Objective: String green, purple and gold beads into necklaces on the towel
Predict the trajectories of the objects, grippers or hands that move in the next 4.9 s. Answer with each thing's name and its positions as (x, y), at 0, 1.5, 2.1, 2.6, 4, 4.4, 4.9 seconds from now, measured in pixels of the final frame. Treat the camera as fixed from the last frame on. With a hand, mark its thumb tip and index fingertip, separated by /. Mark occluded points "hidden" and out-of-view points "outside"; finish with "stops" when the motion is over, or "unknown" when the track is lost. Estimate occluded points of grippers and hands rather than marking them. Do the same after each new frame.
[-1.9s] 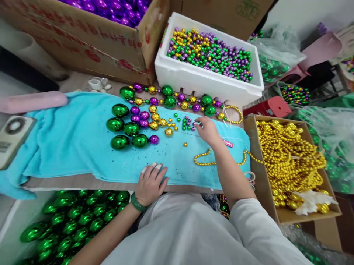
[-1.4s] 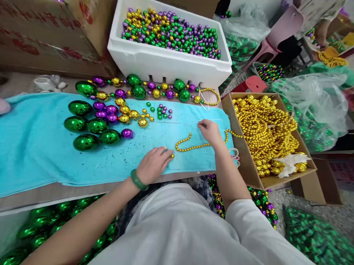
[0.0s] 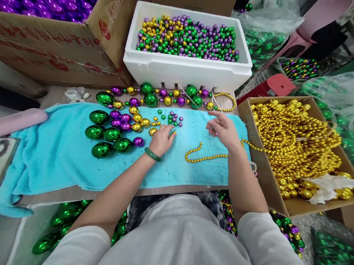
long needle with white thread: (198, 107) (187, 139) (181, 139) (219, 114) (237, 95) (219, 114) (202, 116)
small green bead: hidden (160, 116) (171, 124) (232, 133) (247, 123) (228, 132) (211, 134)
left hand: (174, 133)/(174, 127) (157, 114)/(163, 113) (171, 123)/(171, 122) (164, 126)/(166, 123) (171, 124)/(173, 122) (149, 116)/(152, 114) (138, 132)/(136, 133)
right hand: (209, 122)/(207, 119) (201, 150)/(197, 151) (196, 149)/(193, 150) (234, 139)/(233, 138) (247, 129)/(244, 131) (229, 137)/(228, 137) (212, 138)/(212, 138)

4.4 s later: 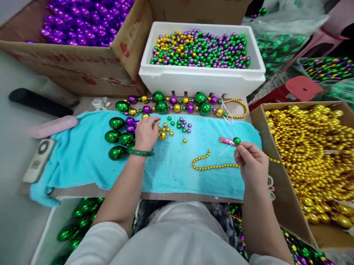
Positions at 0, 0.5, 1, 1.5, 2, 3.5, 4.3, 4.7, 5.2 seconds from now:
long needle with white thread: (229, 120) (207, 123) (188, 152) (179, 148) (179, 148) (186, 150) (187, 151) (193, 150) (198, 140)
small gold bead: (185, 141) (185, 141) (185, 141) (185, 141) (185, 141) (185, 141) (185, 141) (185, 141) (184, 133)
small green bead: (237, 141) (218, 141) (194, 157) (196, 159) (196, 159) (196, 157) (194, 158) (197, 153) (209, 151)
medium purple bead: (148, 146) (148, 146) (146, 131) (150, 131) (150, 131) (164, 142) (169, 145) (190, 146) (203, 144)
left hand: (159, 123)/(162, 121) (148, 137)/(146, 138) (146, 132)/(147, 124) (146, 129)/(149, 123) (147, 129)/(149, 124) (171, 150)/(161, 134) (177, 149)/(170, 138) (189, 153)/(187, 139) (183, 134)/(184, 132)
right hand: (237, 146)/(237, 146) (219, 146)/(220, 147) (199, 161)/(198, 162) (201, 163)/(198, 164) (202, 163)/(199, 164) (198, 159)/(198, 160) (196, 158)/(196, 160) (199, 155)/(200, 157) (212, 154)/(212, 155)

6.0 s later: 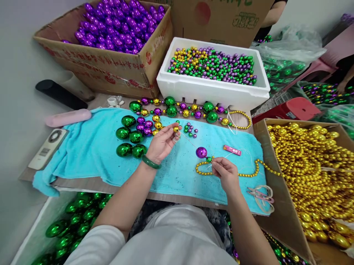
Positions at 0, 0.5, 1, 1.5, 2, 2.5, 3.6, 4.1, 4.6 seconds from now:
long needle with white thread: (192, 145) (194, 145) (192, 144) (193, 140) (184, 144) (177, 149) stops
small gold bead: (175, 130) (177, 129) (191, 143) (196, 144) (188, 148) (182, 152) stops
small green bead: (209, 159) (210, 159) (204, 158) (205, 157) (201, 160) (197, 163) (195, 163) stops
medium purple bead: (201, 152) (202, 153) (198, 152) (201, 150) (193, 153) (189, 157) (187, 158) stops
large green bead: (139, 151) (139, 151) (139, 151) (139, 151) (151, 146) (150, 136) (159, 140) (166, 145) (165, 147)
left hand: (175, 129)/(177, 125) (176, 130)/(178, 124) (192, 144)/(185, 124) (150, 152)/(147, 142) (153, 146)/(150, 140) (143, 130)/(156, 132) (152, 136)/(159, 134) (158, 148)/(162, 134) (157, 150)/(162, 136)
right hand: (212, 163)/(212, 164) (213, 162)/(212, 165) (204, 160)/(206, 163) (206, 159)/(208, 162) (201, 162)/(203, 165) (200, 165)/(201, 168) (198, 166)/(199, 169) (196, 165)/(198, 168) (195, 164)/(197, 163)

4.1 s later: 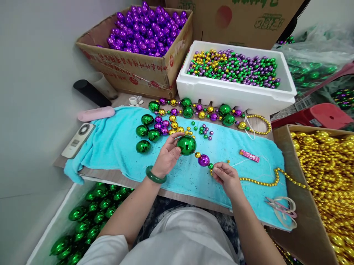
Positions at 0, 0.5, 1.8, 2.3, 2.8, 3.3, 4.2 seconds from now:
long needle with white thread: (195, 153) (194, 152) (166, 149) (169, 144) (168, 143) (158, 137) (135, 158)
small gold bead: (198, 155) (197, 154) (195, 153) (198, 150) (206, 153) (208, 152) (212, 151)
small green bead: (211, 166) (210, 165) (208, 156) (213, 152) (222, 153) (225, 154) (225, 154)
medium purple bead: (204, 160) (203, 160) (201, 155) (206, 151) (214, 154) (219, 152) (219, 152)
large green bead: (186, 145) (186, 146) (184, 150) (188, 147) (197, 151) (199, 152) (202, 154)
left hand: (180, 147)/(183, 134) (179, 149)/(183, 135) (169, 140)/(170, 142) (176, 142)/(175, 143) (171, 139)/(170, 140) (167, 138)/(169, 139) (198, 157)/(195, 147)
right hand: (213, 168)/(213, 171) (212, 166)/(213, 166) (228, 155)/(225, 152) (233, 155)/(229, 152) (239, 153)/(235, 151) (187, 152)/(183, 149) (171, 170)/(166, 167)

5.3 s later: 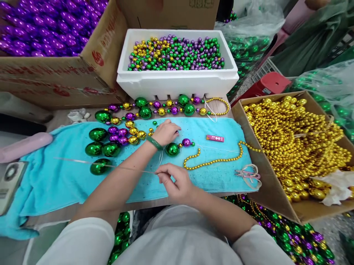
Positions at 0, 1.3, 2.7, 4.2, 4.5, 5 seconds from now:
long needle with white thread: (108, 165) (155, 153) (154, 152) (153, 148) (153, 147) (149, 150)
small light purple bead: hidden (137, 144) (169, 162) (168, 161) (170, 161) (166, 163)
medium gold bead: hidden hidden (127, 137) (159, 154) (162, 154) (158, 157)
small green bead: hidden hidden hidden (162, 129) (130, 133) (128, 136)
left hand: (179, 134)/(181, 132) (134, 146)/(131, 131) (123, 136)/(124, 134) (165, 131)/(163, 128) (130, 133)/(134, 130) (125, 138)/(127, 136)
right hand: (161, 175)/(154, 176) (169, 166)/(168, 167) (171, 166)/(172, 168) (172, 164)/(173, 166) (173, 164)/(175, 167) (169, 167)/(171, 169)

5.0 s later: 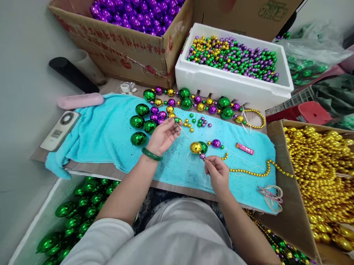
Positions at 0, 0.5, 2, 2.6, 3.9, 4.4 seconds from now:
long needle with white thread: (189, 138) (191, 137) (192, 138) (190, 140) (184, 143) (181, 144)
small light purple bead: (202, 156) (202, 154) (207, 156) (205, 158) (200, 158) (195, 159)
medium gold bead: (196, 148) (197, 146) (200, 148) (198, 150) (193, 152) (189, 153)
small green bead: (177, 120) (187, 130) (195, 140) (192, 142) (187, 146) (184, 147)
medium purple bead: hidden (163, 123) (172, 121) (171, 122) (175, 132) (171, 134)
left hand: (175, 120)/(176, 119) (189, 132)/(186, 125) (170, 120)/(175, 115) (168, 120)/(172, 117) (174, 135)/(177, 124) (172, 141)/(176, 125)
right hand: (206, 160)/(205, 163) (204, 158)/(203, 161) (211, 161)/(208, 162) (209, 162)/(207, 164) (202, 160)/(202, 163) (196, 160)/(196, 162)

